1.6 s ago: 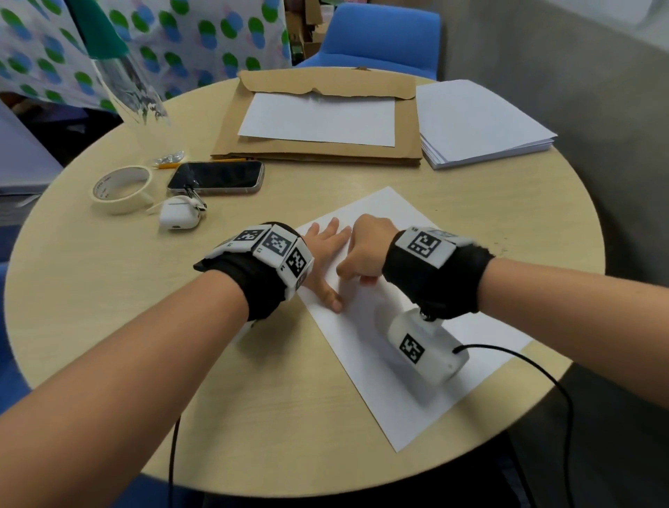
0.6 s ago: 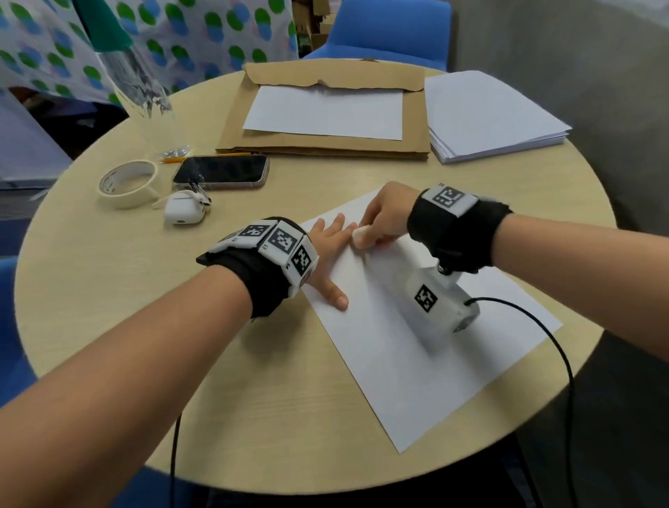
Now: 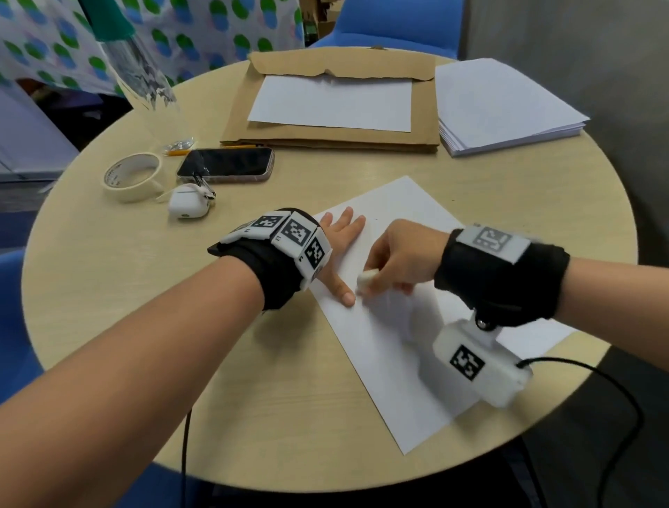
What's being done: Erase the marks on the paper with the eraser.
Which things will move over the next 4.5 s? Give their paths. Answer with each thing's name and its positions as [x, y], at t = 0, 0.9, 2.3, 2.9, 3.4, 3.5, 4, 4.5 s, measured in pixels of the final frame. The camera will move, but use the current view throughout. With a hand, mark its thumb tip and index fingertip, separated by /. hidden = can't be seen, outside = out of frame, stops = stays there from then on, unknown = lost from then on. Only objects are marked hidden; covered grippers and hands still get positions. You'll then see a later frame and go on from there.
small white eraser: [366, 281] [373, 237] [371, 284] [375, 235] [377, 252] [380, 281] [383, 274] [382, 255]
left hand: [351, 306]/[361, 214] [351, 305]/[362, 215] [353, 304]/[362, 214] [353, 303]/[364, 214] [351, 305]/[366, 215] [352, 306]/[367, 216] [353, 305]/[370, 216] [352, 305]/[374, 216]
right hand: [359, 292]/[366, 288] [367, 243]/[374, 236] [368, 298]/[375, 290] [367, 241]/[378, 230] [374, 266]/[380, 254] [378, 293]/[384, 282] [380, 284]/[382, 273] [380, 266]/[382, 257]

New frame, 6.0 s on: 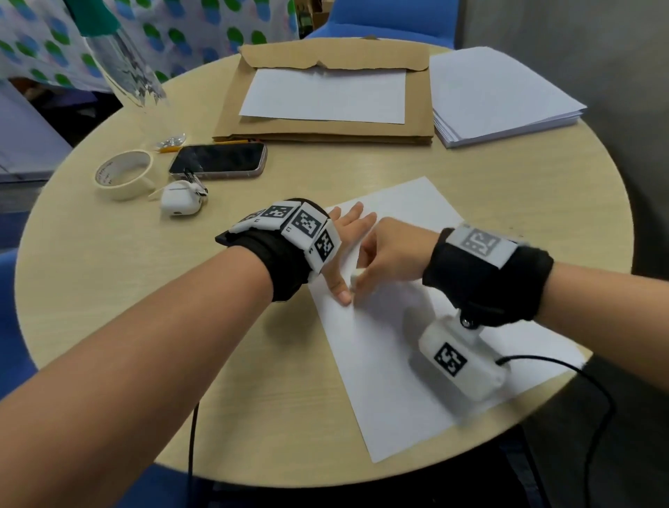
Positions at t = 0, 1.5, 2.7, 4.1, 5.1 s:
small white eraser: [358, 280] [355, 268] [363, 256] [352, 264] [365, 282]
single white sheet of paper: [426, 312] [367, 327] stops
left hand: [345, 305]/[372, 209] [349, 316]/[345, 214] stops
right hand: [353, 292]/[368, 281] [353, 276]/[359, 271] [361, 263]/[372, 259] [351, 271]/[361, 266] [363, 292]/[371, 286]

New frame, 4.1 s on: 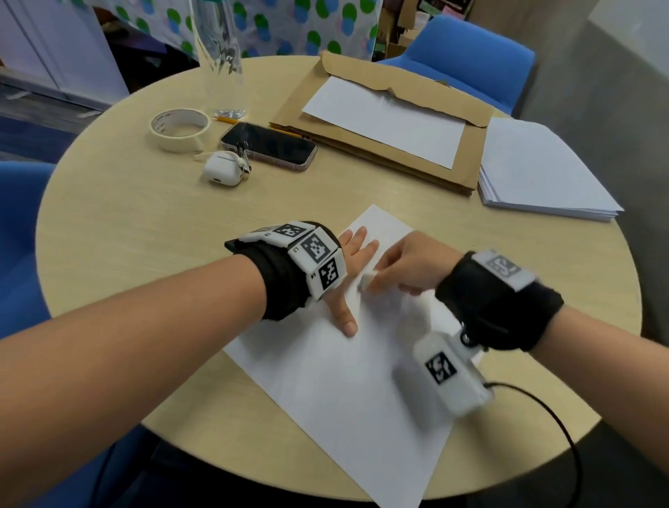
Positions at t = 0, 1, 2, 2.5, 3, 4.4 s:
small white eraser: [367, 283] [375, 303] [383, 289] [382, 275] [381, 266] [474, 252]
single white sheet of paper: [360, 349] [363, 351] [362, 345] [361, 346] [362, 347] [405, 342]
left hand: [347, 332]/[373, 234] [348, 331]/[373, 234] [349, 329]/[373, 231] [349, 329]/[376, 232] [349, 331]/[375, 235] [401, 365]/[416, 307]
right hand: [364, 288]/[375, 287] [369, 312]/[380, 309] [377, 298]/[380, 289] [375, 278]/[383, 273] [370, 272]/[381, 267] [475, 248]/[465, 249]

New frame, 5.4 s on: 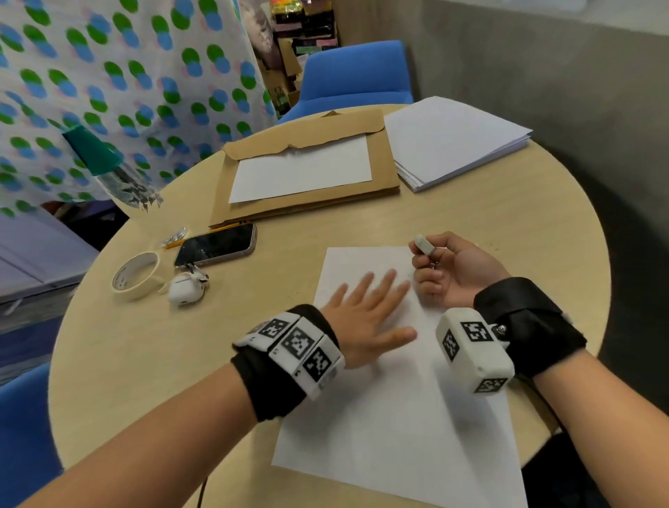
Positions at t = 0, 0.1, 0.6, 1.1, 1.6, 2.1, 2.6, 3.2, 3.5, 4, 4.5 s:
small white eraser: [424, 245] [424, 245] [400, 261] [373, 301] [383, 338] [382, 329] [374, 301] [375, 321] [374, 292] [381, 302] [407, 250]
single white sheet of paper: [397, 358] [397, 359] [393, 362] [394, 365] [394, 367] [395, 365] [393, 364] [394, 369] stops
left hand: [413, 330]/[404, 281] [401, 325]/[395, 283] [372, 364]/[373, 270] [370, 365]/[373, 267] [370, 365]/[367, 267] [371, 368]/[368, 268] [371, 365]/[367, 268] [371, 368]/[368, 268] [371, 367]/[368, 268] [370, 367]/[368, 268] [373, 355]/[380, 277]
right hand: [422, 242]/[411, 248] [422, 242]/[411, 249] [399, 258]/[394, 261] [372, 302]/[377, 306] [383, 339]/[383, 339] [380, 337]/[383, 333] [371, 306]/[375, 300] [375, 331]/[380, 324] [374, 303]/[377, 295] [386, 312]/[385, 302] [406, 244]/[412, 253]

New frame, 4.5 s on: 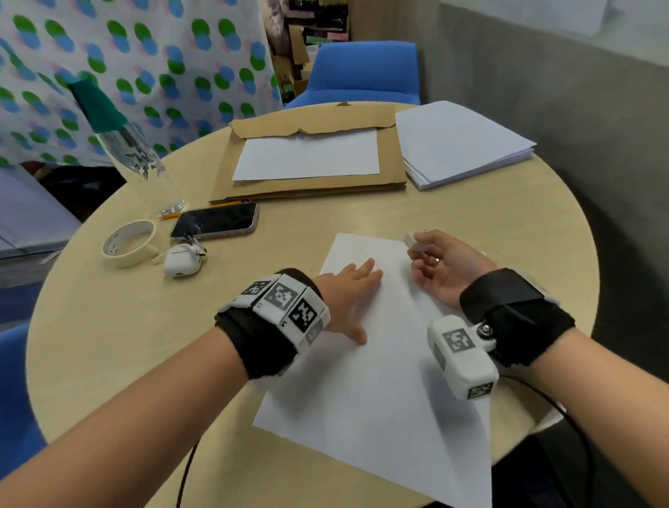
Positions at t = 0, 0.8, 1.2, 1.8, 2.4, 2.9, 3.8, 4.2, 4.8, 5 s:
small white eraser: [413, 242] [417, 250] [418, 258] [442, 231] hidden hidden hidden hidden [372, 257] [359, 288]
single white sheet of paper: [387, 358] [381, 350] [387, 355] [408, 364] [394, 365] [396, 366] [401, 363] [401, 361] [399, 364] [397, 368]
left hand: [370, 340]/[382, 266] [345, 313]/[322, 271] [332, 324]/[340, 241] [335, 340]/[353, 254] [350, 329]/[359, 250] [351, 328]/[358, 250] stops
right hand: [413, 236]/[418, 245] [419, 247]/[423, 252] [421, 256]/[418, 257] [440, 231]/[438, 231] [354, 265]/[361, 261] [357, 276]/[364, 274] [363, 263]/[368, 261] [357, 277]/[362, 270] [362, 261]/[372, 256] [359, 296]/[363, 289]

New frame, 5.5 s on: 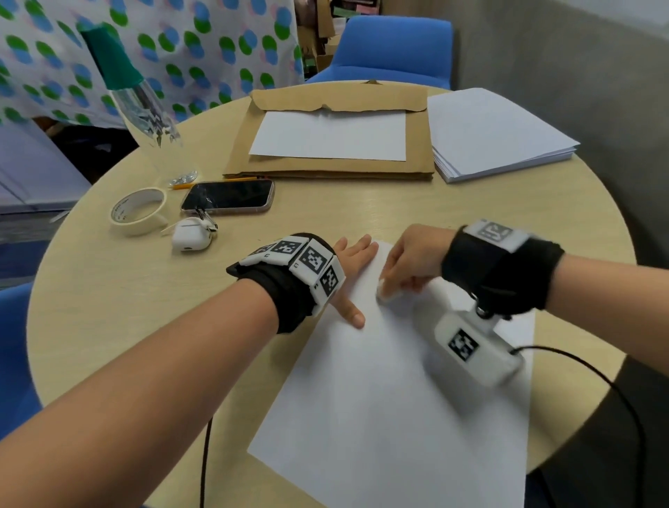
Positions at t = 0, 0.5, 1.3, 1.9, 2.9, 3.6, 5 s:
small white eraser: [382, 292] [387, 257] [388, 280] [420, 253] [418, 257] [407, 262] [399, 261]
single white sheet of paper: [407, 369] [406, 368] [407, 370] [400, 368] [388, 377] [394, 374] [394, 381]
left hand: [359, 326]/[374, 242] [358, 326]/[375, 242] [361, 327]/[375, 243] [370, 331]/[385, 252] [392, 319]/[382, 249] [384, 327]/[384, 245] [382, 341]/[383, 246]
right hand: [381, 296]/[383, 287] [384, 260]/[389, 254] [389, 284]/[393, 278] [417, 248]/[420, 250] [416, 249]/[413, 248] [405, 256]/[388, 263] [398, 261]/[394, 258]

